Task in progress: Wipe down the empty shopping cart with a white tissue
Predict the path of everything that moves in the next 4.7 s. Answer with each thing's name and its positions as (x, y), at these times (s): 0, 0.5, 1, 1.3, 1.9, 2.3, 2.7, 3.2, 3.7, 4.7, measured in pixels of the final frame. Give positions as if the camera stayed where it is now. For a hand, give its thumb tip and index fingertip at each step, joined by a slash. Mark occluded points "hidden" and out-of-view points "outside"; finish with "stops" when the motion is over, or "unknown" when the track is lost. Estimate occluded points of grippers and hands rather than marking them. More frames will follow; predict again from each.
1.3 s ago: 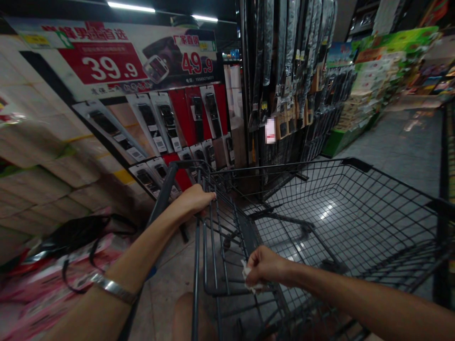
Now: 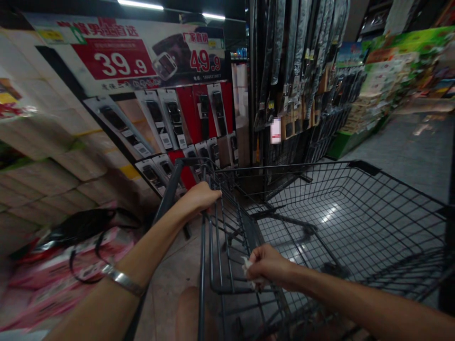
white tissue: (247, 267) (251, 267) (253, 269) (252, 269) (256, 269) (250, 258) (247, 258) (250, 259) (250, 260) (244, 249)
right hand: (249, 279)/(252, 270) (255, 280)/(256, 268) (260, 276)/(258, 271) (262, 275)/(257, 274) (262, 270)/(261, 271) (258, 268)/(255, 263) (249, 265)/(248, 261) (254, 264)/(251, 262) (259, 263)/(253, 264) (246, 257)/(246, 249)

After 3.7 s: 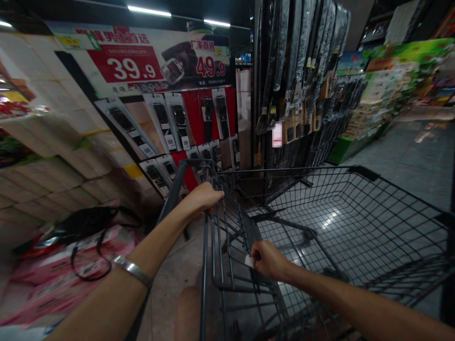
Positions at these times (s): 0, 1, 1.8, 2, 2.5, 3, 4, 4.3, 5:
white tissue: (250, 260) (244, 249) (248, 254) (249, 248) (239, 203) (225, 191) (218, 178) (214, 175) (231, 197)
left hand: (223, 195)/(219, 203) (223, 196)/(219, 203) (220, 195)/(218, 201) (215, 200)/(219, 197) (214, 198)/(216, 190) (214, 197)/(215, 184) (210, 168)/(206, 161) stops
right hand: (259, 264)/(252, 264) (246, 257)/(246, 249) (255, 255)/(250, 253) (253, 245)/(252, 242) (240, 200)/(239, 202) (226, 194)/(221, 191) (222, 180)/(217, 178) (216, 178)/(210, 176) (232, 197)/(231, 203)

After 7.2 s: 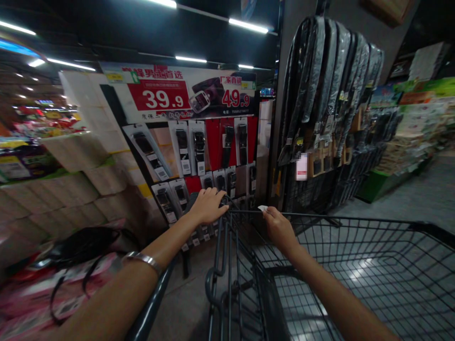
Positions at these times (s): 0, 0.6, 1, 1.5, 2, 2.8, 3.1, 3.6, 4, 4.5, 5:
white tissue: (263, 208) (245, 215) (248, 218) (263, 223) (253, 222) (265, 220) (262, 217) (270, 225) (275, 217) (276, 221) (288, 233)
left hand: (227, 206)/(225, 197) (228, 206)/(225, 196) (230, 205)/(226, 196) (230, 205)/(228, 195) (235, 214)/(235, 212) (231, 208)/(233, 210) (232, 208)/(233, 210) (231, 206)/(233, 210) stops
right hand: (268, 217)/(262, 215) (247, 223)/(240, 220) (250, 225)/(245, 226) (263, 229)/(259, 232) (258, 218)/(254, 220) (268, 215)/(267, 217) (266, 216)/(263, 217) (270, 227)/(268, 229) (278, 215)/(275, 218) (278, 221)/(277, 219) (291, 229)/(290, 235)

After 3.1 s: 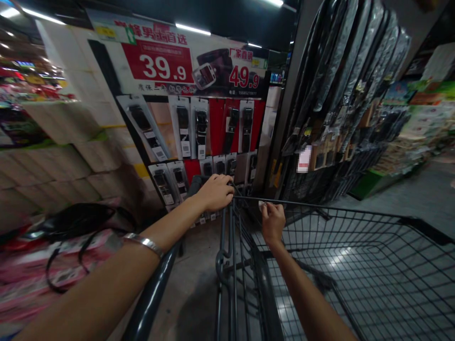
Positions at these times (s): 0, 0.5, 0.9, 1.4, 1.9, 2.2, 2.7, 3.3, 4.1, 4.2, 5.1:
white tissue: (262, 206) (268, 214) (274, 206) (274, 210) (284, 222) (282, 208) (283, 212) (297, 213) (294, 208) (294, 208) (284, 218)
right hand: (266, 205)/(262, 205) (269, 215)/(266, 217) (278, 204)/(275, 207) (277, 210)/(275, 208) (288, 218)/(286, 224) (288, 203)/(283, 207) (285, 210)/(283, 214) (303, 211)/(305, 216) (294, 205)/(293, 212) (295, 208)/(293, 213) (282, 218)/(284, 217)

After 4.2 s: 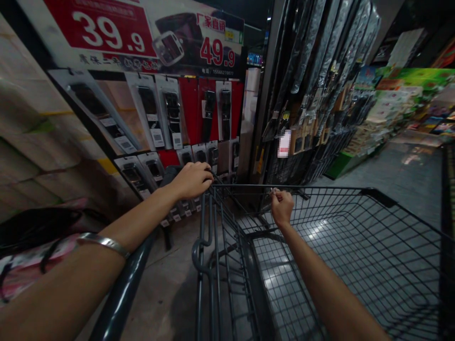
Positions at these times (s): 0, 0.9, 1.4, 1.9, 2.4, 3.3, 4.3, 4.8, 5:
white tissue: (274, 192) (265, 203) (266, 199) (266, 212) (263, 208) (256, 199) (263, 212) (257, 211) (254, 209)
right hand: (274, 192)/(272, 197) (263, 203)/(265, 201) (268, 196)/(266, 200) (268, 209)/(265, 212) unknown

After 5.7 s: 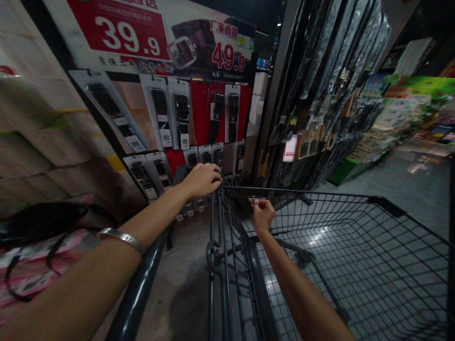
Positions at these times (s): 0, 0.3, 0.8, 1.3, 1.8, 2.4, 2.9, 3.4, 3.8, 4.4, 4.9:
white tissue: (255, 202) (261, 215) (262, 215) (254, 216) (247, 200) (253, 215) (255, 217) (248, 217) (245, 212) (239, 204) (244, 214)
right hand: (255, 199)/(255, 202) (260, 211)/(259, 214) (262, 219)/(259, 219) (254, 215)/(254, 212) (245, 200)/(245, 198) (255, 214)/(251, 215) (258, 222)/(254, 223) (251, 217)/(247, 216) (247, 207)/(243, 212) (240, 201)/(236, 205) (247, 212)/(246, 214)

